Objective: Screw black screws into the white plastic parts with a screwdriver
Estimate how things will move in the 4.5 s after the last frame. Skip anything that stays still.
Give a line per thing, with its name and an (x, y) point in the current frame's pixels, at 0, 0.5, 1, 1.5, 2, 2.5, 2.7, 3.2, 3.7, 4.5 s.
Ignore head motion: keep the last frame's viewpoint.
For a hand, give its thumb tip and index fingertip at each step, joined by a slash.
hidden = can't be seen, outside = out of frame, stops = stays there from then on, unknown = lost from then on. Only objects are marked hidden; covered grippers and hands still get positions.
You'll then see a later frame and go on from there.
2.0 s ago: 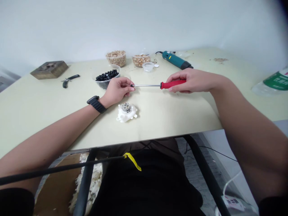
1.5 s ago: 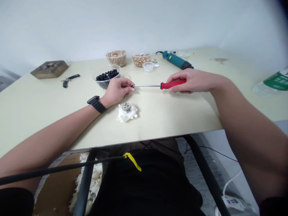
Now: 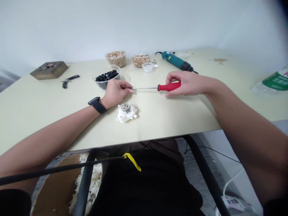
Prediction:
red-handled screwdriver: (161, 88) (160, 87) (160, 86) (159, 88) (159, 87) (160, 88) (161, 89) (164, 81) (156, 86) (178, 85)
small black screw piece: (131, 88) (131, 88) (131, 88) (130, 87) (130, 88) (130, 89) (131, 89) (131, 85) (129, 81) (143, 86)
left hand: (132, 91)/(131, 91) (131, 91)/(131, 91) (130, 91)/(130, 90) (130, 91)/(130, 90) (130, 91)/(130, 90) (130, 91)/(130, 90) (130, 91)/(131, 91) (134, 88)/(133, 85) (135, 85)/(131, 82) (155, 93)/(140, 85)
right hand: (162, 95)/(168, 89) (160, 94)/(168, 89) (159, 91)/(168, 91) (161, 95)/(168, 87) (160, 92)/(169, 89) (160, 91)/(169, 92) (160, 95)/(169, 92) (161, 80)/(171, 89) (158, 92)/(163, 88) (138, 92)/(145, 89)

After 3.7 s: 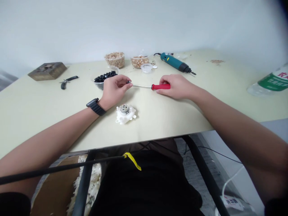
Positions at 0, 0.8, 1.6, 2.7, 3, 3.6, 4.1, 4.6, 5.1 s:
red-handled screwdriver: (155, 87) (176, 86) stops
white plastic part with metal motor: (126, 113) (126, 113) (130, 114) (133, 100) (134, 98) (137, 96) (139, 97) (139, 96) (137, 95)
small black screw piece: (128, 82) (142, 87) (147, 89) (144, 96) (147, 96) (146, 94) stops
left hand: (134, 86)/(130, 83) (154, 94)/(139, 86) (129, 123)/(139, 108) (138, 108)/(141, 92) (142, 108)/(142, 92) (141, 99)/(143, 89) (142, 97)/(144, 94) (140, 96)/(144, 95) (138, 102)/(139, 90)
right hand: (157, 93)/(161, 88) (137, 93)/(144, 89) (142, 94)/(147, 89) (144, 101)/(142, 97) (144, 102)/(143, 97) (142, 99)/(145, 96) (141, 100)/(145, 96) (137, 102)/(145, 95) (139, 101)/(143, 95)

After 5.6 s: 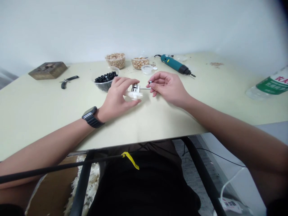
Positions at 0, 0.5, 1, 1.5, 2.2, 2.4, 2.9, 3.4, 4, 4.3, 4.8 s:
white plastic part with metal motor: (135, 92) (135, 95) (135, 93) (135, 92) (134, 92) (133, 92) (136, 93) (140, 93) (145, 94) stops
small black screw piece: (150, 83) (148, 86) (147, 89) (145, 91) (146, 92) (145, 92) (146, 94) (143, 96) (137, 91) (135, 90) (135, 89)
left hand: (140, 101)/(138, 84) (141, 101)/(138, 85) (137, 98)/(140, 89) (135, 97)/(139, 87) (140, 102)/(135, 86) (139, 102)/(134, 86) (141, 101)/(137, 86) (140, 97)/(143, 95) (139, 95)/(137, 92) (143, 99)/(136, 89) (142, 97)/(135, 88)
right hand: (143, 86)/(149, 83) (144, 90)/(148, 87) (143, 94)/(147, 89) (142, 97)/(145, 91) (144, 96)/(144, 93) (144, 97)/(144, 93) (143, 99)/(145, 94) (140, 100)/(144, 95) (139, 102)/(138, 91) (140, 99)/(137, 89) (139, 99)/(138, 89)

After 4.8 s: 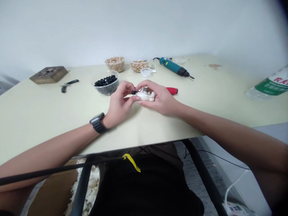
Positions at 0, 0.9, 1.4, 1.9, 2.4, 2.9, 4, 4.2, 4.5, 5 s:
red-handled screwdriver: (170, 91) (170, 91) (154, 86) (158, 78) (157, 82) (157, 83) (161, 92) (162, 94) stops
white plastic part with metal motor: (145, 95) (140, 96) (133, 91) (135, 104) (134, 104) (134, 105) (130, 111) (130, 113) stops
small black screw piece: (134, 92) (130, 91) (123, 87) (126, 92) (125, 92) (125, 93) (124, 97) (125, 99) stops
left hand: (141, 100)/(135, 91) (135, 95)/(130, 89) (128, 91)/(123, 86) (132, 99)/(128, 92) (130, 100)/(126, 91) (130, 102)/(126, 93) (129, 103)/(125, 98) stops
right hand: (139, 102)/(137, 92) (143, 95)/(142, 81) (157, 93)/(161, 90) (160, 84)/(158, 78) (158, 86)/(157, 82) (158, 88)/(156, 84) (162, 100)/(166, 94) (166, 105)/(170, 94) (165, 100)/(168, 98) (163, 99)/(167, 100)

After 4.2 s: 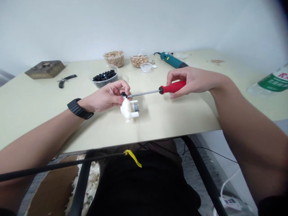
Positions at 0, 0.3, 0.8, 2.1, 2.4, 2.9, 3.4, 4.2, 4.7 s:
red-handled screwdriver: (162, 90) (162, 91) (161, 92) (146, 74) (143, 75) (150, 83) (149, 86) stops
white plastic part with metal motor: (129, 109) (129, 110) (128, 109) (137, 100) (137, 99) (123, 92) (120, 92) (120, 94) (121, 94)
small black screw piece: (124, 94) (124, 96) (123, 95) (131, 87) (126, 84) (118, 79) (115, 78) (115, 81) (116, 82)
left hand: (128, 100)/(126, 94) (128, 102)/(126, 96) (129, 100)/(125, 95) (138, 90)/(134, 91) (142, 86)/(143, 94) (126, 93)/(122, 85) (120, 94)/(119, 84) (123, 94)/(120, 86) (124, 95)/(120, 88)
right hand: (166, 101)/(170, 90) (165, 96)/(168, 94) (163, 95)/(167, 96) (136, 102)/(144, 88) (135, 101)/(143, 89) (148, 93)/(151, 89) (150, 92)/(150, 91) (151, 89)/(152, 88) (150, 90)/(154, 90)

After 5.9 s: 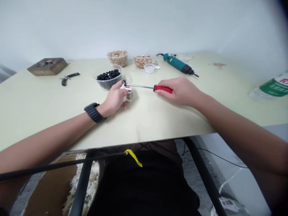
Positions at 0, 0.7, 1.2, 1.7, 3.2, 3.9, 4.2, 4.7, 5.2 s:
right hand: (155, 90)/(158, 92) (152, 96)/(159, 95) (154, 91)/(158, 94) (157, 89)/(159, 90) (151, 96)/(159, 99) (152, 96)/(161, 96) (156, 88)/(159, 90) (156, 89)/(160, 89) (152, 98)/(161, 97)

